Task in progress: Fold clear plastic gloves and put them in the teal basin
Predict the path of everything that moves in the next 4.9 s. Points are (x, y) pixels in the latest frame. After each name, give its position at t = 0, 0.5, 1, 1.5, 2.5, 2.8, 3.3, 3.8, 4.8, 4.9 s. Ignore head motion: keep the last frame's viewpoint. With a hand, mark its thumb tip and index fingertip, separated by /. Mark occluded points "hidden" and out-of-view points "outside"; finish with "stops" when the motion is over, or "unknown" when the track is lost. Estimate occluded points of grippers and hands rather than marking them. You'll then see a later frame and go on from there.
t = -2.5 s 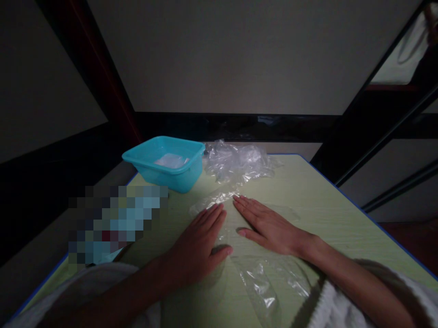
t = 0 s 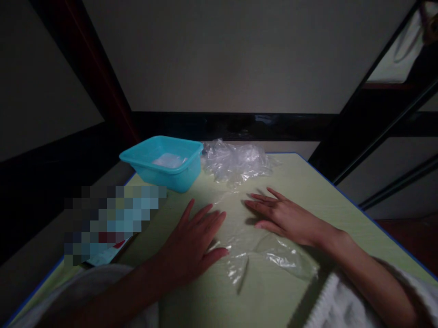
clear plastic glove: (243, 237) (244, 255) (245, 257) (248, 250) (241, 241) (241, 242) (243, 240) (246, 239) (240, 239) (240, 239)
left hand: (225, 248)/(226, 217) (225, 241)/(231, 226) (228, 246)/(228, 216) (227, 246)/(227, 216) (231, 245)/(234, 217) (236, 254)/(235, 221) (237, 255)/(235, 221) (237, 254)/(235, 220) (230, 243)/(230, 214) (230, 244)/(228, 214)
right hand: (252, 228)/(242, 205) (239, 231)/(226, 212) (232, 239)/(229, 205) (252, 217)/(249, 190) (237, 222)/(227, 202) (232, 231)/(229, 206) (241, 219)/(243, 195) (255, 207)/(258, 188) (242, 284)/(228, 217) (249, 290)/(229, 217)

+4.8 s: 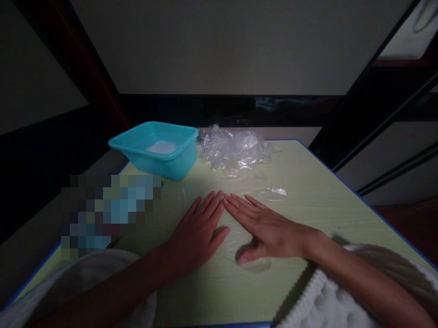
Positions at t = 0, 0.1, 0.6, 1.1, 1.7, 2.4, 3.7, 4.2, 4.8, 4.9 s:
clear plastic glove: (236, 224) (236, 224) (237, 228) (233, 225) (235, 218) (239, 242) (231, 230) (227, 225) (227, 221) (229, 219)
left hand: (226, 229)/(226, 201) (226, 230)/(225, 201) (224, 228)/(224, 200) (218, 215)/(222, 203) (225, 225)/(234, 217) (190, 207)/(239, 258) (198, 187)/(212, 188) (191, 182)/(197, 180) (208, 210)/(217, 209) (220, 233)/(228, 234)
right hand: (237, 265)/(224, 203) (243, 271)/(225, 204) (272, 295)/(226, 220) (265, 276)/(257, 265) (266, 263)/(263, 274) (291, 229)/(290, 229) (263, 205)/(258, 177) (257, 225)/(254, 214) (239, 268)/(250, 269) (239, 264)/(249, 269)

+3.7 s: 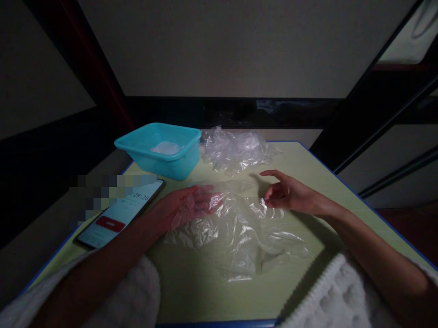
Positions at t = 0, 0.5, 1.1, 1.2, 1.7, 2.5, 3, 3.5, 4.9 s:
clear plastic glove: (233, 230) (230, 224) (230, 220) (232, 218) (229, 216) (230, 216) (229, 216) stops
left hand: (201, 187)/(215, 188) (194, 182)/(200, 180) (211, 209)/(220, 208) (223, 232)/(231, 233) (218, 249)/(236, 239) (230, 240)/(236, 239) (231, 237)/(235, 237) (225, 241)/(234, 239) (236, 233)/(232, 240)
right hand: (265, 205)/(260, 178) (259, 224)/(256, 213) (242, 266)/(253, 268) (242, 262)/(251, 268) (248, 240)/(245, 245) (243, 228)/(242, 241) (247, 236)/(239, 239) (262, 239)/(241, 237) (250, 243)/(242, 239)

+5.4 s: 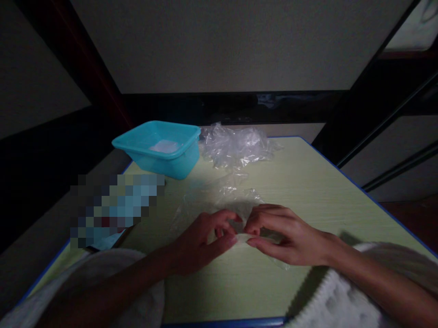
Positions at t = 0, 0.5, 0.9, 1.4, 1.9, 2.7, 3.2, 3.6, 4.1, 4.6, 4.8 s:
left hand: (238, 236)/(242, 228) (235, 228)/(240, 227) (236, 234)/(240, 236) (232, 231)/(235, 234) (230, 235)/(235, 233) (228, 230)/(234, 230) (227, 231)/(232, 232) (229, 237)/(234, 233) (233, 248)/(237, 258) (230, 241)/(239, 244) (230, 241)/(239, 242)
right hand: (249, 241)/(248, 242) (254, 253)/(241, 251) (257, 260)/(241, 260) (259, 249)/(238, 238) (256, 217)/(245, 204) (255, 222)/(241, 209) (253, 215)/(243, 199) (257, 219)/(243, 203) (260, 224)/(245, 212) (263, 212)/(248, 200) (266, 209)/(248, 199)

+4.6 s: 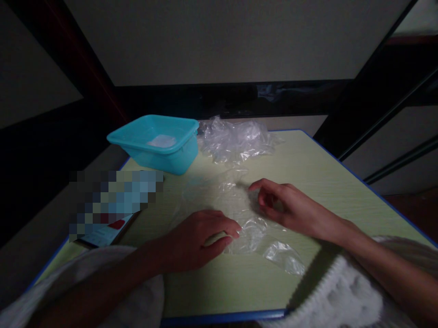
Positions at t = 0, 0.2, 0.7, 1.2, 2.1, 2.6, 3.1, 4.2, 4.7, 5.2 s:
clear plastic glove: (233, 214) (234, 215) (239, 218) (243, 222) (248, 228) (247, 228) (248, 226) (247, 226) stops
left hand: (231, 236)/(240, 238) (230, 236)/(240, 237) (250, 279)/(262, 246) (226, 226)/(238, 212) (233, 235)/(244, 214) (227, 223)/(228, 197) (226, 221)/(225, 195) (225, 220)/(227, 196) (219, 217)/(222, 195) (219, 216)/(220, 195)
right hand: (263, 207)/(249, 195) (267, 203)/(248, 194) (269, 199)/(252, 197) (263, 204)/(250, 195) (244, 207)/(232, 188) (246, 196)/(240, 178) (249, 185)/(245, 176) stops

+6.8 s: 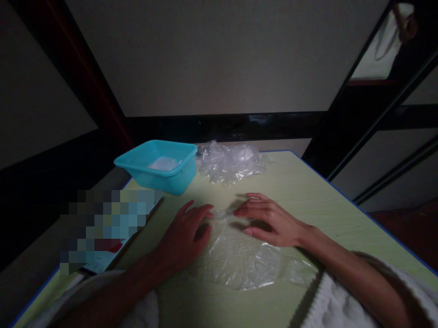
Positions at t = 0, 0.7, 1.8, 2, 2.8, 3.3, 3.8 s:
clear plastic glove: (240, 250) (239, 248) (238, 242) (237, 242) (245, 243) (246, 254) (254, 261)
right hand: (243, 233)/(234, 220) (237, 261)/(225, 214) (248, 257)/(230, 209) (248, 257)/(230, 210) (268, 211)/(250, 206) (257, 216)/(238, 202) (238, 237)/(220, 219)

